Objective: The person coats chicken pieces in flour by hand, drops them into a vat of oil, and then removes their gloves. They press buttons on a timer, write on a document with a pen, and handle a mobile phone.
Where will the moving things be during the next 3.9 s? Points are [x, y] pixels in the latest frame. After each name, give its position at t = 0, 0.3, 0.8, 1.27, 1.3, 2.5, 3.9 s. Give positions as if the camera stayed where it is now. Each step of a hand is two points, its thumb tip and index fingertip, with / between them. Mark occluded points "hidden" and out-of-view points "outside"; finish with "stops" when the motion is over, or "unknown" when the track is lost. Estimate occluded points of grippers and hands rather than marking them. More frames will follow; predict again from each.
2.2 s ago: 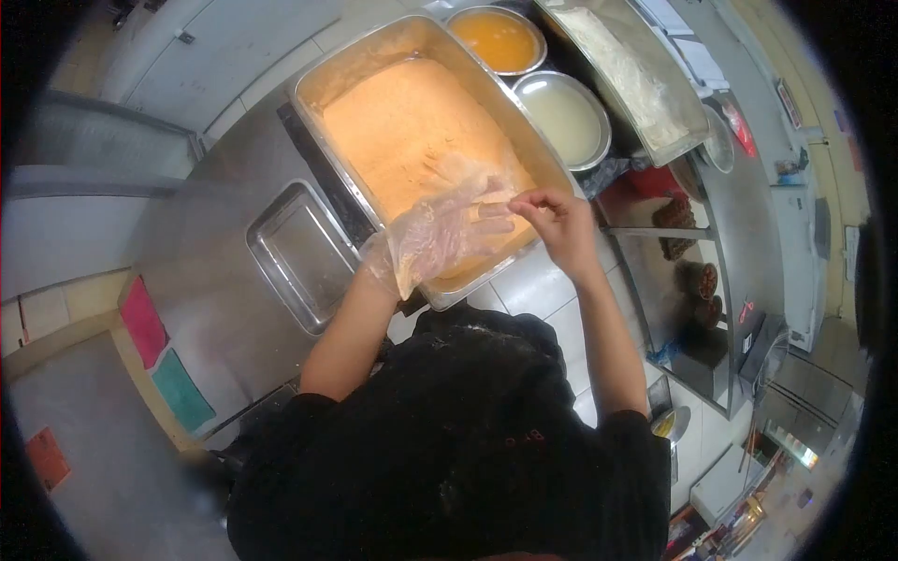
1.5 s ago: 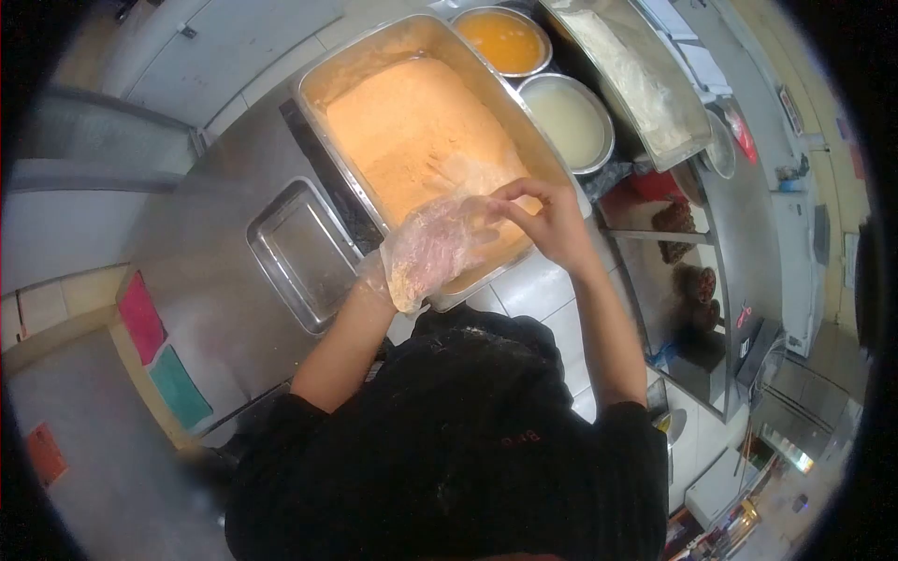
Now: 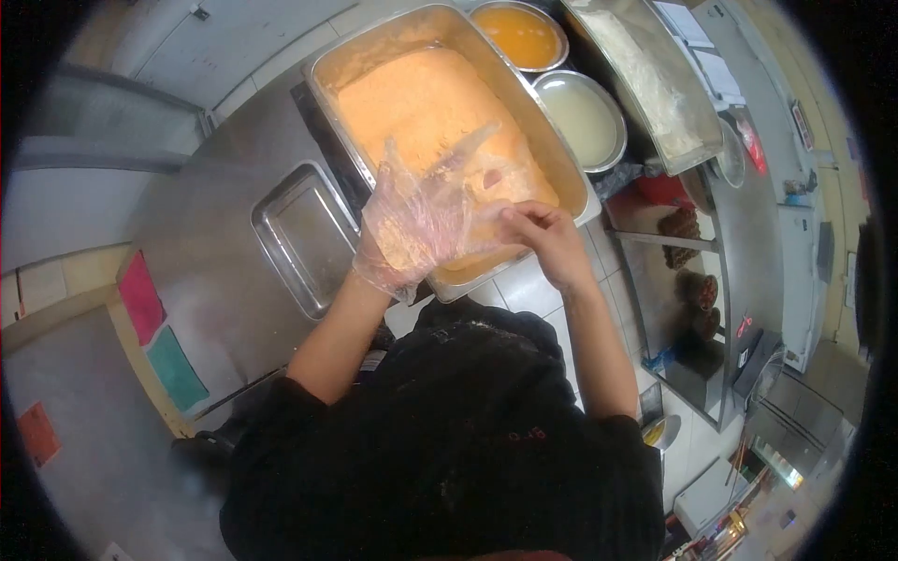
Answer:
crumb-coated clear plastic glove: [425, 217] [424, 215] [416, 213] [426, 222] [426, 221] [489, 164] [492, 173]
left hand: [386, 139]/[477, 134] [377, 141]/[480, 129] [376, 146]/[476, 138] [385, 149]/[486, 149] [385, 150]/[487, 150] [349, 173]/[403, 169] [456, 190]/[514, 201]
right hand: [505, 211]/[498, 208] [527, 194]/[519, 194] [504, 221]/[500, 219] [546, 171]/[538, 156] [546, 169]/[539, 154] [584, 130]/[580, 135] [559, 171]/[530, 177]

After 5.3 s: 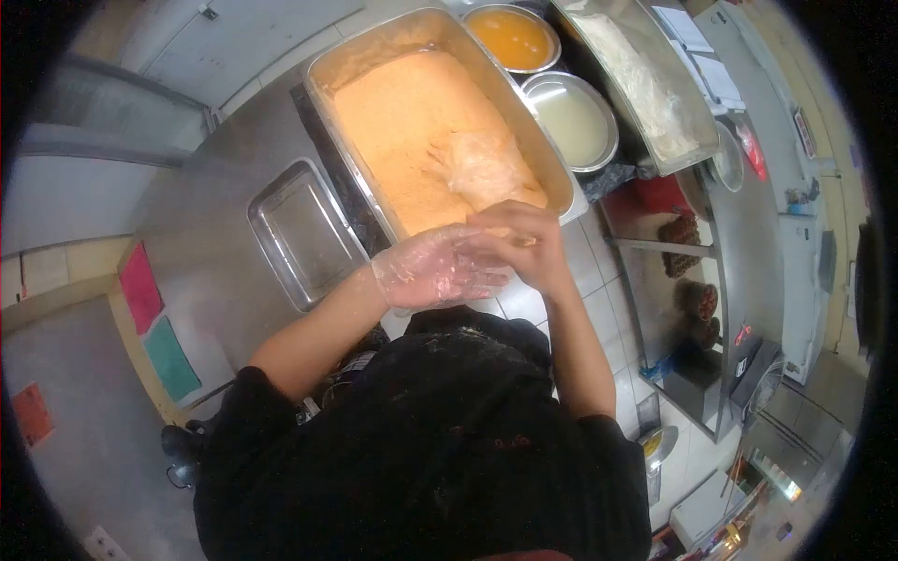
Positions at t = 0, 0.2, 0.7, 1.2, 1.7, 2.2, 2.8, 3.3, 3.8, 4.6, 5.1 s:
left hand: [471, 219]/[498, 239] [474, 221]/[501, 249] [449, 194]/[493, 230] [460, 210]/[453, 194] [628, 363]/[633, 345] [564, 343]/[552, 331] [692, 320]/[681, 315] [685, 320]/[674, 315] [696, 331]/[688, 325] [634, 536]/[630, 547] [599, 551]/[590, 543]
right hand: [477, 234]/[477, 203] [487, 236]/[488, 217] [503, 194]/[502, 200] [521, 195]/[521, 174] [581, 416]/[599, 411] [674, 436]/[678, 435] [742, 378]/[749, 375] [744, 378]/[750, 375] [745, 384]/[753, 380] [619, 512]/[620, 507] outside

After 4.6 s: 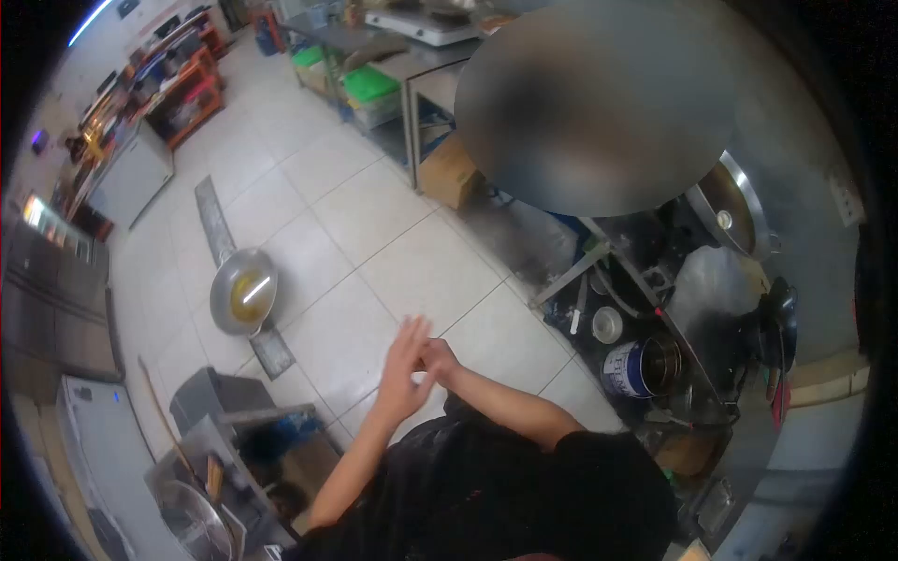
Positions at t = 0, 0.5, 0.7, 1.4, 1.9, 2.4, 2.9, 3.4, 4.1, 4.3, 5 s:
left hand: [435, 363]/[426, 325] [396, 223]/[409, 235] [377, 181]/[387, 188] [297, 90]/[302, 95] [215, 99]/[217, 103] [150, 140]/[155, 140] [101, 199]/[102, 199] [43, 264]/[44, 265] unknown
right hand: [412, 343]/[400, 341] [414, 221]/[418, 185] [377, 209]/[372, 172] [317, 71]/[315, 74] [219, 87]/[215, 97] [165, 132]/[165, 133] [106, 207]/[109, 207] [114, 252]/[117, 249] [100, 472]/[100, 471] [123, 502]/[126, 501] outside

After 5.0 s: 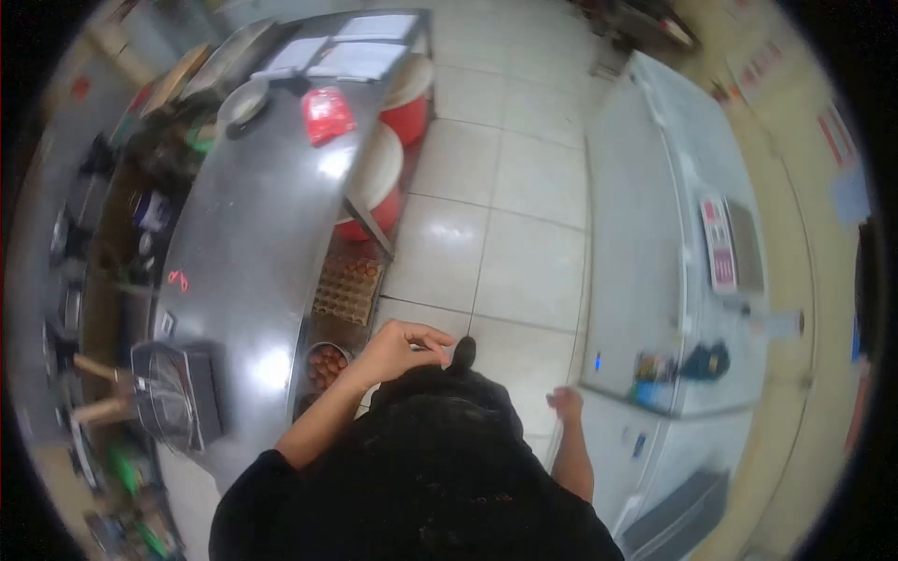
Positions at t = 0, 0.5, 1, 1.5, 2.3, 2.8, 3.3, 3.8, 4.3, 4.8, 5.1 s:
black pen: hidden [286, 65] [286, 65] [286, 65] [286, 65] [284, 64] [312, 49] [387, 35] [382, 39] [366, 52] [364, 55]
left hand: [440, 355]/[448, 336] [407, 135]/[404, 136] [391, 71]/[385, 77] [327, 49]/[306, 55] [304, 72]/[282, 83] [385, 99]/[391, 105] [403, 111]/[417, 118] [353, 50]/[345, 55] [354, 56]/[339, 58] stops
right hand: [550, 392]/[553, 390] [486, 131]/[486, 128] [462, 51]/[463, 55] [423, 23]/[422, 25] [411, 28]/[412, 30] [289, 54]/[298, 54] [318, 42]/[322, 44] [367, 38]/[368, 45] [363, 43]/[364, 48] [348, 53]/[348, 56] [345, 55]/[348, 56]

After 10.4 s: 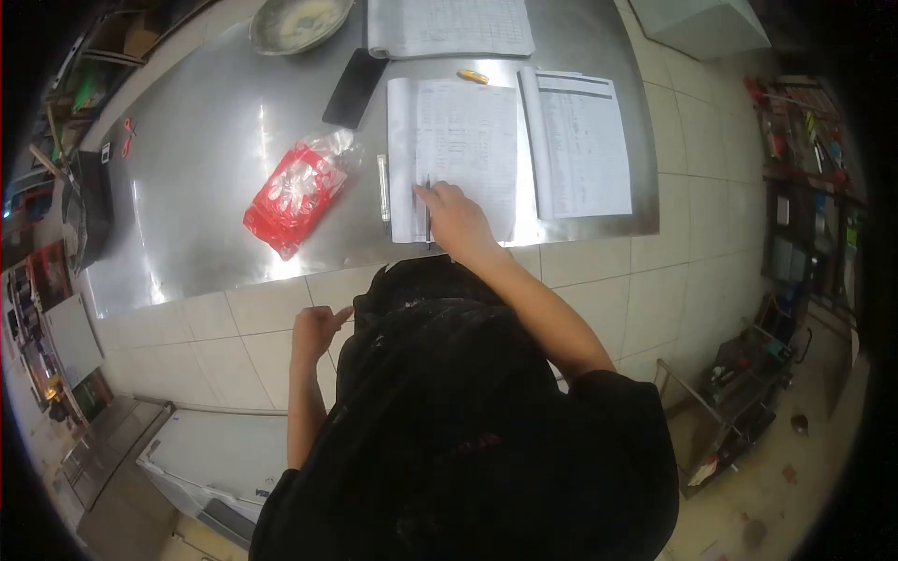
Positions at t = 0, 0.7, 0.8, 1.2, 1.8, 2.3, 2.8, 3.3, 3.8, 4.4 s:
left hand: [346, 306]/[336, 321] [392, 320]/[389, 315] [426, 323]/[426, 310] [482, 344]/[489, 328] [369, 431]/[374, 417] [274, 486]/[278, 477] [190, 449]/[193, 440] [144, 427]/[146, 424] [90, 396]/[93, 393] [59, 351]/[60, 348]
right hand: [438, 210]/[418, 188] [485, 282]/[479, 273] [500, 294]/[488, 283] [539, 378]/[509, 321] [407, 461]/[365, 429] [282, 451]/[279, 441] [187, 454]/[181, 449] [131, 432]/[130, 435] [85, 381]/[84, 378] [55, 349]/[55, 350]

